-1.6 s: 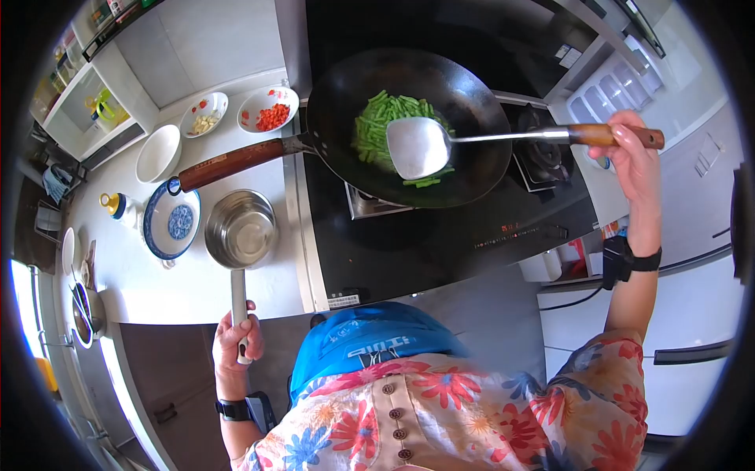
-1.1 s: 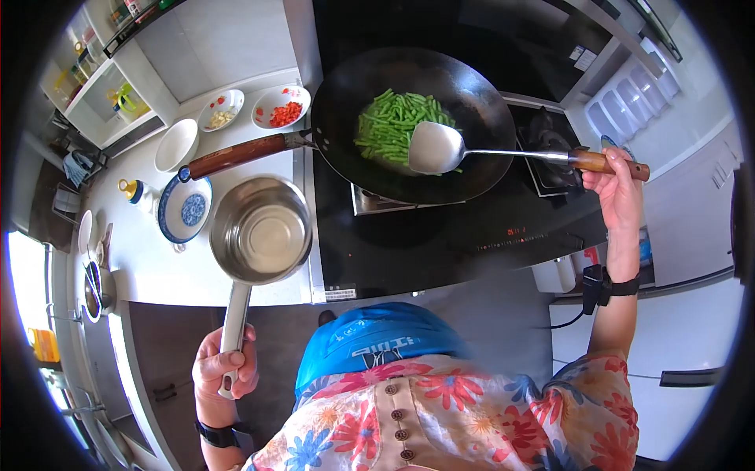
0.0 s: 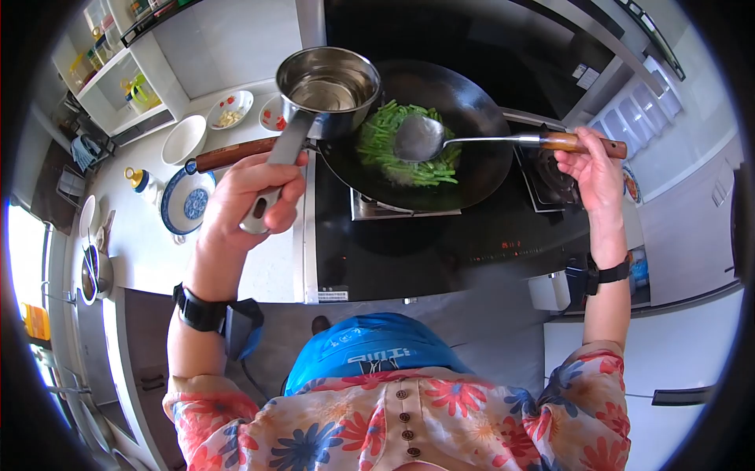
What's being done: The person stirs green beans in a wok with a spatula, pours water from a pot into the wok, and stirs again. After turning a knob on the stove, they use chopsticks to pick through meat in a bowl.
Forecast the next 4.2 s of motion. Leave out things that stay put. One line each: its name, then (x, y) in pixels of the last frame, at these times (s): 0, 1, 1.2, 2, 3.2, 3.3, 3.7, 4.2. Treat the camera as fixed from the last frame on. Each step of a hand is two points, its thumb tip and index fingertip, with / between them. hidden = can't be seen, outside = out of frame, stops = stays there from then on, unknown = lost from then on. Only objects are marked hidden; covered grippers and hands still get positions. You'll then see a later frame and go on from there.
metal spatula with wooden handle: (507, 139) (434, 81) (450, 102) (515, 160) (468, 89) (455, 92) (475, 107) (500, 104)
small steel saucepan: (327, 94) (228, 211) (233, 194) (241, 172) (239, 166) stops
left hand: (288, 169)/(303, 165) (197, 290)/(209, 281) (207, 265)/(218, 257) (208, 230)/(224, 226) (197, 258)/(206, 253) (197, 258)/(206, 253) (195, 257)/(204, 252) (197, 252)/(205, 246)
right hand: (586, 130)/(578, 129) (503, 55)/(508, 58) (527, 83)/(530, 88) (603, 173)/(599, 171) (522, 99)/(525, 94) (511, 98)/(514, 92) (533, 107)/(538, 104) (560, 78)/(565, 82)

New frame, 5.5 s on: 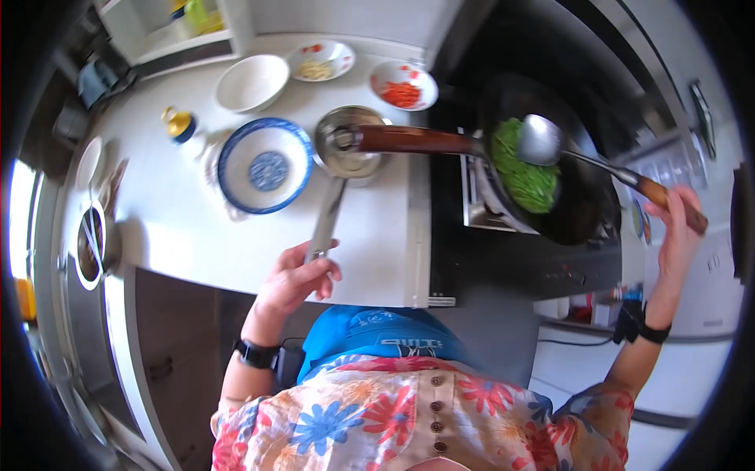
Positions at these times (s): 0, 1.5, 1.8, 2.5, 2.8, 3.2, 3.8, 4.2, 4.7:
metal spatula with wooden handle: (611, 170) (182, 234) (147, 228) (149, 201) (152, 211) stops
white cloth: hidden (209, 178) (137, 177) (128, 177) stops
pair of black chopsticks: (92, 238) (92, 238) (92, 238) (92, 238) (92, 238) (93, 232) (89, 239) (95, 211) (88, 217)
steel bowl of meat: (97, 245) (97, 245) (97, 245) (97, 245) (97, 245) (97, 245) (95, 244) (103, 226) (100, 229)
left hand: (322, 258)/(334, 246) (199, 202)/(200, 188) (135, 191)/(134, 178) (104, 303)/(116, 289) (94, 282)/(108, 272) (95, 274)/(104, 281) (81, 280)/(86, 271) (89, 263)/(95, 252) (105, 284)/(100, 275)
right hand: (673, 197)/(673, 189) (182, 306)/(176, 298) (143, 284)/(132, 273) (139, 225)/(139, 217) (109, 226)/(103, 218) (93, 266)/(94, 264) (75, 244)/(70, 241) (76, 216)/(76, 212) (67, 212)/(74, 210)

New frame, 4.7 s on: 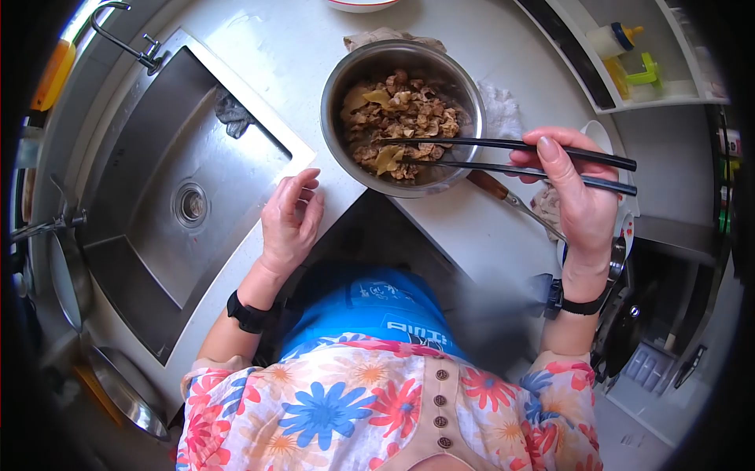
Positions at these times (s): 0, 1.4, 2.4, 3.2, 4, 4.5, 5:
pair of black chopsticks: (513, 159) (473, 95) (518, 135) (495, 131) (506, 138) (508, 169) (278, 299)
large ginger slices: (369, 99) (356, 101) (397, 160) (394, 163) (418, 122) (426, 133) (242, 261)
left hand: (318, 194)/(316, 171) (315, 198)/(320, 177) (315, 198)/(322, 179) (315, 198)/(322, 181) (313, 198)/(320, 181) (314, 333)/(317, 324) (262, 383)/(260, 376)
right hand: (547, 141)/(531, 134) (506, 65)/(492, 66) (555, 95)/(541, 108) (521, 89)/(511, 105) (575, 132)/(557, 136) (571, 203)/(556, 201) (286, 373)/(270, 371)

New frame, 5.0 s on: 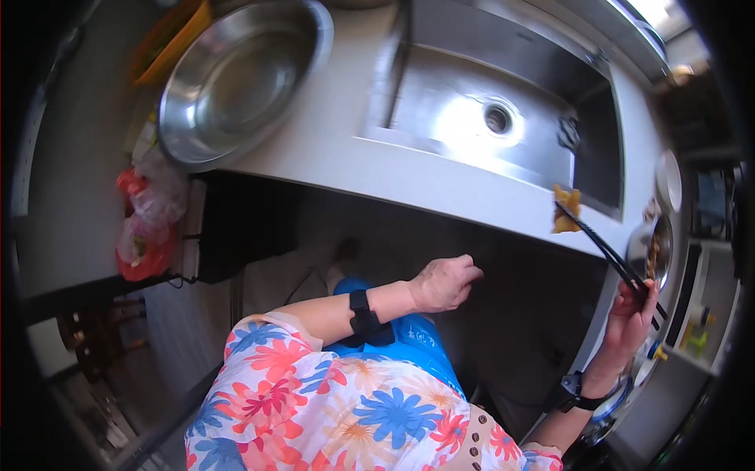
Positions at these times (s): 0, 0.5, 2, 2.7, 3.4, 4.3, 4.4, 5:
pair of black chopsticks: (611, 257) (100, 162) (614, 414) (592, 469) outside (678, 298) (678, 293) (682, 289)
plain white bowl: (649, 365) (649, 365) (649, 365) (648, 369) (652, 368) (653, 166) (649, 167) (650, 178)
large ginger slices: (566, 208) (65, 200) hidden hidden hidden hidden hidden hidden
left hand: (469, 282)/(479, 275) (290, 237)/(298, 222) (592, 338)/(595, 337) (638, 380)/(640, 377) (646, 372)/(646, 370) (646, 167)/(641, 163) (641, 166)/(636, 162) (643, 176)/(635, 174)
right hand: (657, 288)/(648, 282) (101, 124)/(107, 135) (609, 441)/(609, 430) outside outside (685, 308)/(680, 303) (685, 301)/(680, 298) (697, 315)/(690, 309)

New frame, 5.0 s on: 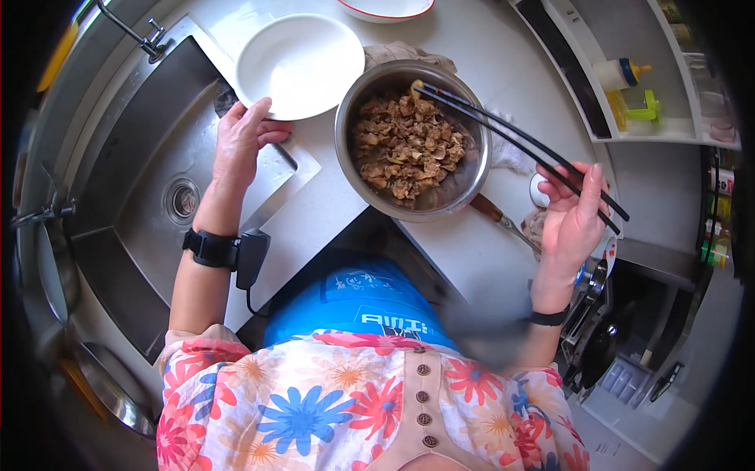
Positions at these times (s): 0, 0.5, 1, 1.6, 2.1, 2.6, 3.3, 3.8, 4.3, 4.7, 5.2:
pair of black chopsticks: (521, 148) (536, 153) (549, 202) (512, 172) (484, 105) (526, 172) (516, 182) (524, 180) (508, 164) (487, 109) (498, 168)
small ginger piece: (416, 88) (281, 98) stops
brownish ginger piece: hidden hidden hidden (414, 145) (307, 79) stops
yellow ginger slice: hidden hidden hidden hidden hidden hidden hidden hidden (407, 157) (364, 77) (287, 95)
left hand: (269, 99)/(273, 99) (307, 199)/(305, 175) (348, 185)/(351, 192) (348, 183)/(351, 189) (346, 184)/(353, 189) (350, 181)/(355, 193) stops
right hand: (600, 171)/(574, 164) (583, 152)/(562, 146) (586, 192)/(564, 187) (583, 175)/(561, 176) (575, 117)/(545, 108) (561, 165)/(544, 165) (568, 179)/(544, 177) (578, 171)/(556, 172) (569, 148)/(545, 155) (575, 116)/(544, 111) (565, 158)/(539, 159)

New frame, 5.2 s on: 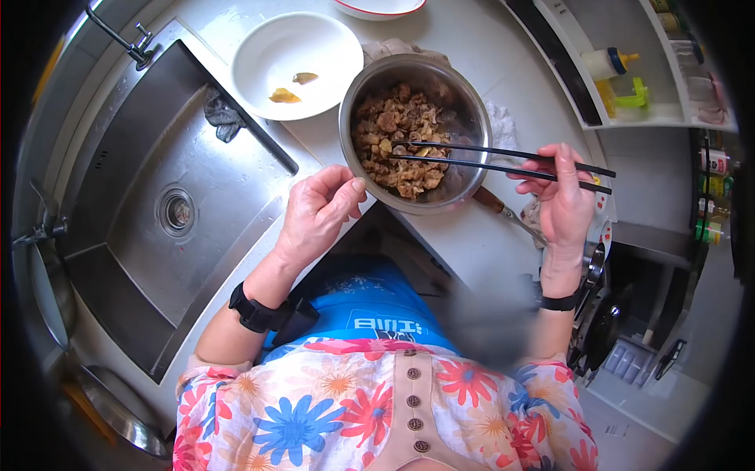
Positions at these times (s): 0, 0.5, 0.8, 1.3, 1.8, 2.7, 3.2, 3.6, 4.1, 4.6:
pair of black chopsticks: (505, 160) (502, 159) (497, 111) (532, 163) (530, 133) (505, 143) (549, 216) (489, 203) (552, 175) (541, 177)
small ginger piece: hidden (389, 142) (364, 77) (297, 60) stops
thin yellow ginger slice: (422, 153) (422, 153) (422, 153) (422, 155) (398, 110) (306, 91) stops
right hand: (569, 147)/(543, 149) (561, 151)/(539, 150) (586, 129)/(554, 118) (586, 145)/(560, 150) (609, 135)/(579, 130) (540, 132)/(518, 135) (569, 212)/(551, 204) (471, 197)/(475, 190) (614, 172)/(587, 171) (593, 176)/(571, 172)

